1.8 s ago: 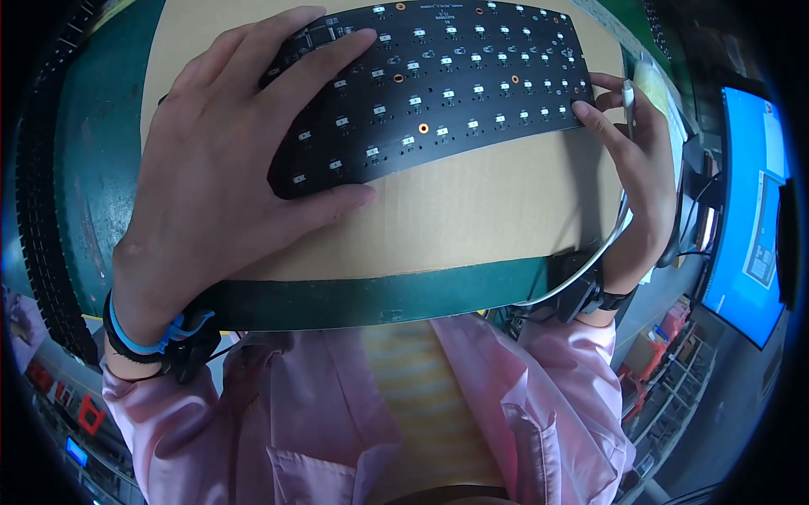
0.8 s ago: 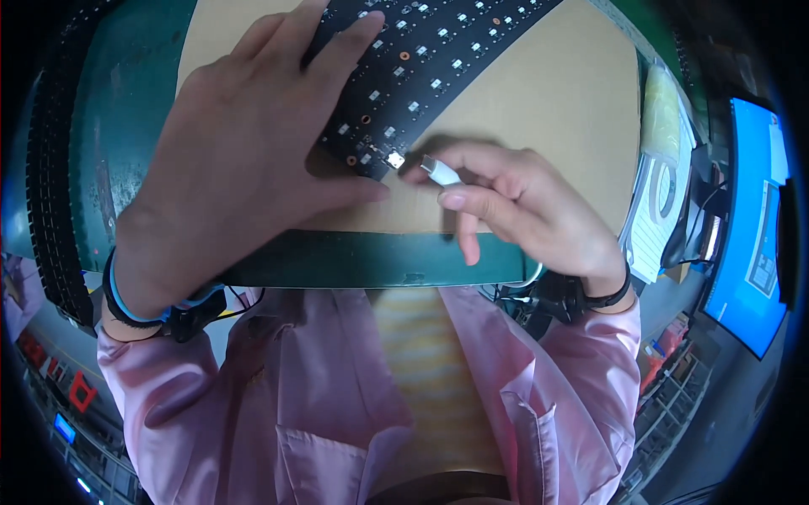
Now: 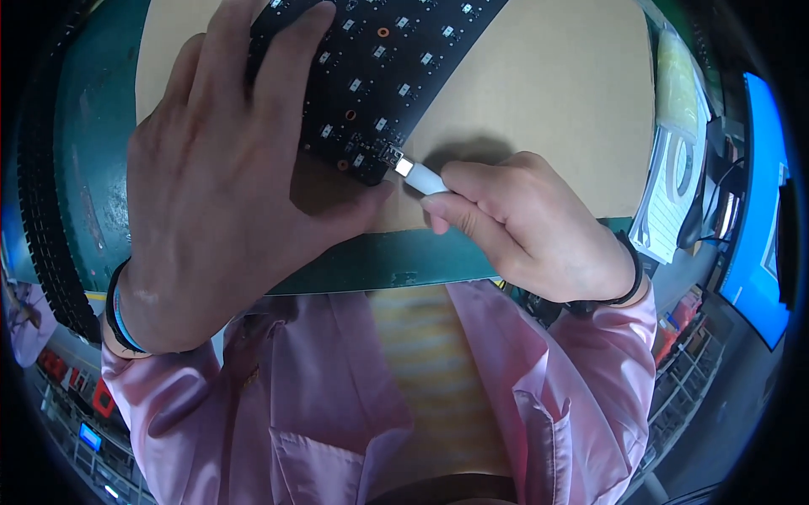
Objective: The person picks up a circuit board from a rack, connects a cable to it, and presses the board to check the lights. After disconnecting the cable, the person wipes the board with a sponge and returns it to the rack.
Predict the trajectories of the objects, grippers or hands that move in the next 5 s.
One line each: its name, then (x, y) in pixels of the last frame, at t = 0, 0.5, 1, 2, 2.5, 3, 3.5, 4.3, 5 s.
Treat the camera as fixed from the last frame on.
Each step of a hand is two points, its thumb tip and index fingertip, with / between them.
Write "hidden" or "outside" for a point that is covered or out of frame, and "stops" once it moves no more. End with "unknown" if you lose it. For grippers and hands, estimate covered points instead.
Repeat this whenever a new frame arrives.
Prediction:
black keyboard circuit board: (386, 57) (425, 38) outside hidden hidden hidden hidden hidden hidden
keyboard switch plate: hidden hidden hidden (437, 30) (480, 71) (518, 10) stops
white USB cable: (427, 181) (450, 169) (445, 341) stops
pale yellow sponge roll: (676, 83) (676, 83) (676, 83) (676, 83) (676, 83) (672, 35) outside hidden (590, 14)
left hand: (326, 171)/outside (342, 153)/outside (267, 145)/outside (130, 225)/(97, 170) (189, 239)/(154, 150) (65, 84)/(116, 39) unknown
right hand: (442, 201)/(449, 218) (471, 193)/(475, 210) (566, 162)/(551, 142) (666, 30)/(672, 11) (712, 112)/outside unknown

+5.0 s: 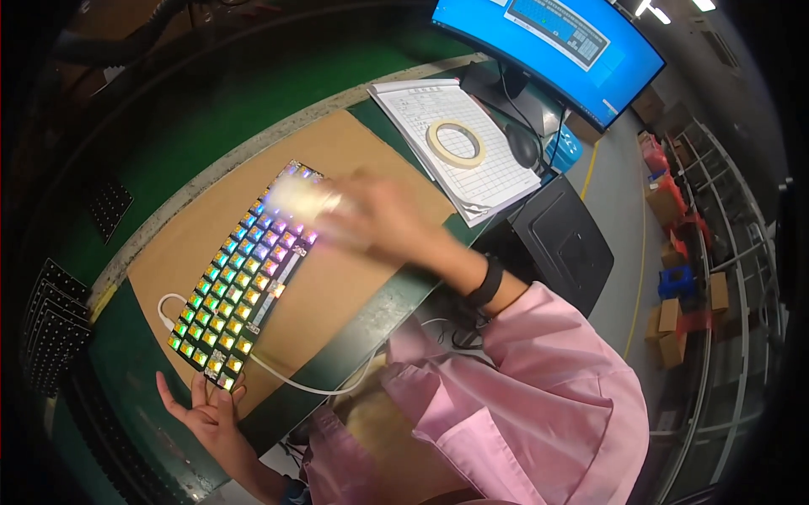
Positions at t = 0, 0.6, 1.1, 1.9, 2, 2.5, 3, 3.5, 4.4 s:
black keyboard circuit board: hidden hidden (221, 306) (308, 341) (304, 344) (70, 288) (78, 183) stops
keyboard switch plate: (243, 275) (249, 294) (246, 287) (242, 275) (242, 275) (242, 275) (242, 275) (242, 275) hidden
white USB cable: (310, 389) (310, 389) (310, 389) (295, 379) (298, 379) (394, 319) (393, 310) (395, 308) (403, 310)
pale yellow sponge roll: (301, 198) (404, 151) stops
left hand: (220, 390)/(162, 373) (224, 411)/(186, 393) (167, 376)/(169, 382) (315, 365)/(264, 365) (315, 366)/(257, 368) (85, 292)/(35, 276) unknown
right hand: (338, 206)/(336, 173) (319, 283)/(283, 216) (291, 212)/(282, 147) (303, 399)/(296, 397) (299, 403)/(294, 401) (392, 276)/(375, 285) (376, 250)/(368, 262) (381, 243)/(372, 253) (372, 246)/(373, 230)

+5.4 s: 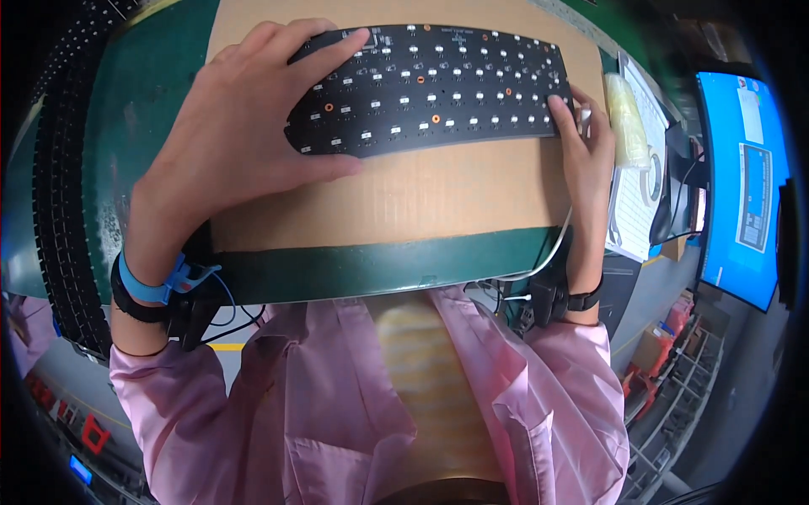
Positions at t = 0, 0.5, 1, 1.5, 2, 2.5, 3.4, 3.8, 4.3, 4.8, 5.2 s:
black keyboard circuit board: (430, 86) (367, 94) (271, 162) (283, 167) (283, 174) (270, 124) hidden hidden hidden hidden hidden
keyboard switch plate: hidden hidden hidden hidden hidden hidden (410, 152) (463, 153) (483, 136) stops
white USB cable: (559, 240) (515, 254) (306, 236) (315, 231) (317, 232) (379, 299) stops
pale yellow sponge roll: (627, 120) (627, 120) (627, 120) (627, 120) (627, 120) (627, 120) (627, 120) (627, 120) (648, 75) (661, 139) (260, 81)
left hand: (327, 157)/(371, 36) (245, 177)/(281, 61) (222, 241)/(216, 162) (239, 239)/(233, 159) (251, 241)/(242, 155) (165, 168)/(163, 87) (246, 304)/(224, 253) (313, 346)/(207, 212) (403, 426)/(143, 203) (355, 423)/(132, 252) (295, 395)/(134, 245)
right hand: (550, 101)/(566, 87) (536, 155)/(533, 137) (266, 260)/(268, 276) (276, 258)/(277, 275) (282, 253)/(284, 273) (414, 152)/(431, 144) (608, 157)/(611, 123) (539, 291)/(526, 251) (657, 102)/(674, 67) (671, 194)/(683, 146) (446, 232)/(434, 164)

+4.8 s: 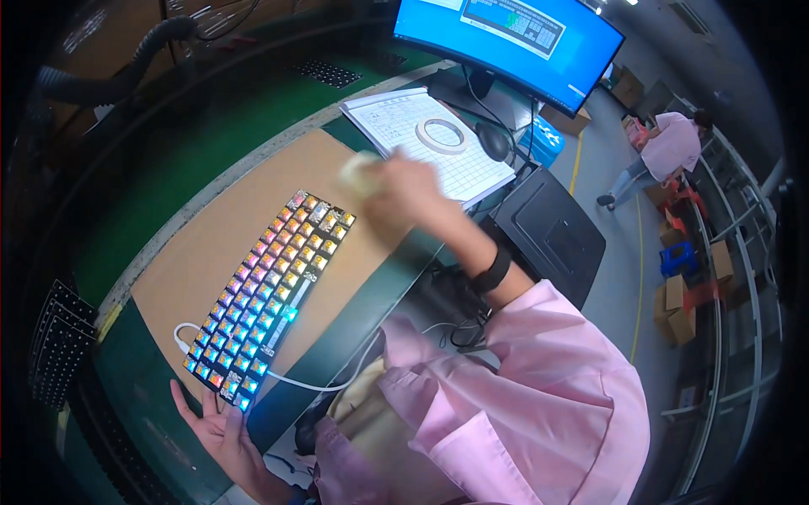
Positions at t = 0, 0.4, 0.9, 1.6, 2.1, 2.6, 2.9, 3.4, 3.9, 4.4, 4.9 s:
black keyboard circuit board: hidden hidden hidden hidden (253, 291) (259, 275) (227, 255) (207, 249) (107, 221) (116, 240) (116, 240)
keyboard switch plate: (265, 297) (265, 297) (265, 297) (265, 328) (267, 299) (270, 275) stops
white USB cable: (322, 388) (322, 388) (322, 388) (322, 388) (322, 388) (322, 388) (322, 388) (258, 330) (402, 287) (406, 286) (409, 294)
pale yellow sponge roll: (362, 174) (188, 333) (339, 182) (395, 129) stops
left hand: (242, 407)/(179, 379) (234, 411)/(182, 386) (239, 399)/(180, 376) (219, 416)/(204, 405) (198, 351)/(188, 358) (238, 337)/(206, 277) (233, 310)/(182, 250) (203, 274)/(137, 231) (122, 223)/(110, 249) (73, 292)/(53, 279) (91, 377)/(56, 356)
right hand: (351, 219)/(338, 185) (236, 343)/(223, 330) (359, 209)/(349, 183) (319, 289)/(294, 242) (284, 209)/(266, 174) (316, 323)/(298, 306) (277, 347)/(272, 340) (250, 328)/(267, 345) (333, 201)/(330, 219) (335, 215)/(333, 230) (331, 232)/(333, 245)

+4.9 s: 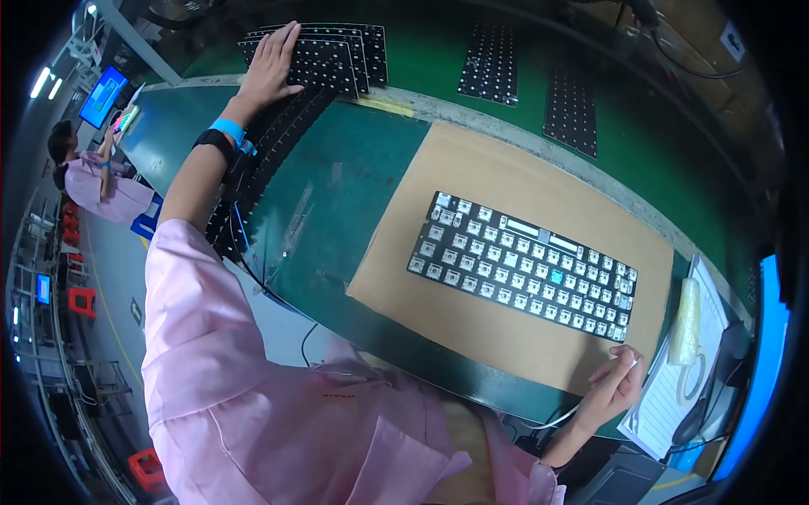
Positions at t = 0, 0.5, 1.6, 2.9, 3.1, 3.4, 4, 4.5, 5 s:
black keyboard circuit board: (303, 66) (388, 181) (537, 289) (474, 317) (468, 308) (469, 310) (468, 308) (522, 285) (542, 274)
white USB cable: (559, 419) (558, 398) (591, 362) (469, 340) (457, 320) (463, 324) (463, 322) (441, 344) (441, 344)
left hand: (297, 76)/(295, 23) (492, 179)/(532, 56) (469, 300)/(520, 287) (440, 321)/(466, 305) (440, 312)/(463, 297) (449, 323)/(463, 287) (445, 320)/(461, 293) (410, 291)/(419, 274) (434, 246)/(441, 226)
right hand: (632, 353)/(613, 353) (618, 333)/(597, 332) (584, 343)/(598, 338) (471, 354)/(461, 356) (452, 339)/(446, 346) (458, 340)/(450, 346) (458, 333)/(453, 340) (561, 366)/(575, 354) (628, 335)/(670, 318)

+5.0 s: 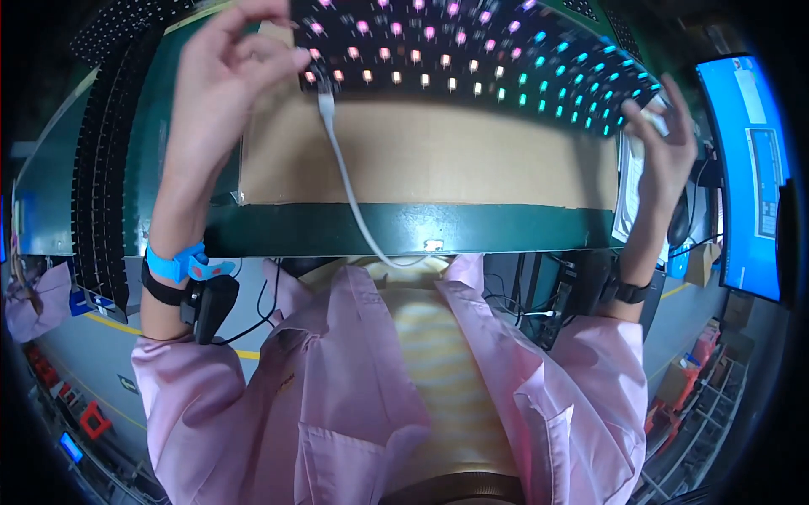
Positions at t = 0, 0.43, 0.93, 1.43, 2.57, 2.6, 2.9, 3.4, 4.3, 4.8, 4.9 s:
black keyboard circuit board: (474, 50) hidden hidden hidden hidden hidden hidden hidden hidden hidden outside
keyboard switch plate: hidden (424, 97) outside (666, 2) (666, 2) (666, 2) (666, 2) (666, 2) (388, 25) (438, 21) hidden
pale yellow sponge roll: (652, 122) (652, 122) (652, 122) (643, 84) outside outside (691, 116) (615, 14) (632, 31) (632, 31) hidden
left hand: (291, 47)/(292, 19) (258, 129)/(268, 113) (307, 66)/(291, 22) (302, 54)/(285, 11) (285, 57)/(274, 15) (289, 56)/(277, 15) (306, 46)/outside (298, 70)/(276, 10) (259, 118)/(251, 52) outside outside
right hand: (625, 107)/(659, 78) (576, 128)/(564, 69) (533, 154)/(504, 78) (645, 99)/(652, 78) (450, 14)/outside (368, 31)/outside (668, 131)/(672, 110) (600, 56)/(606, 34) (567, 126)/(591, 62) (601, 76)/(664, 44) (607, 38)/(665, 18)

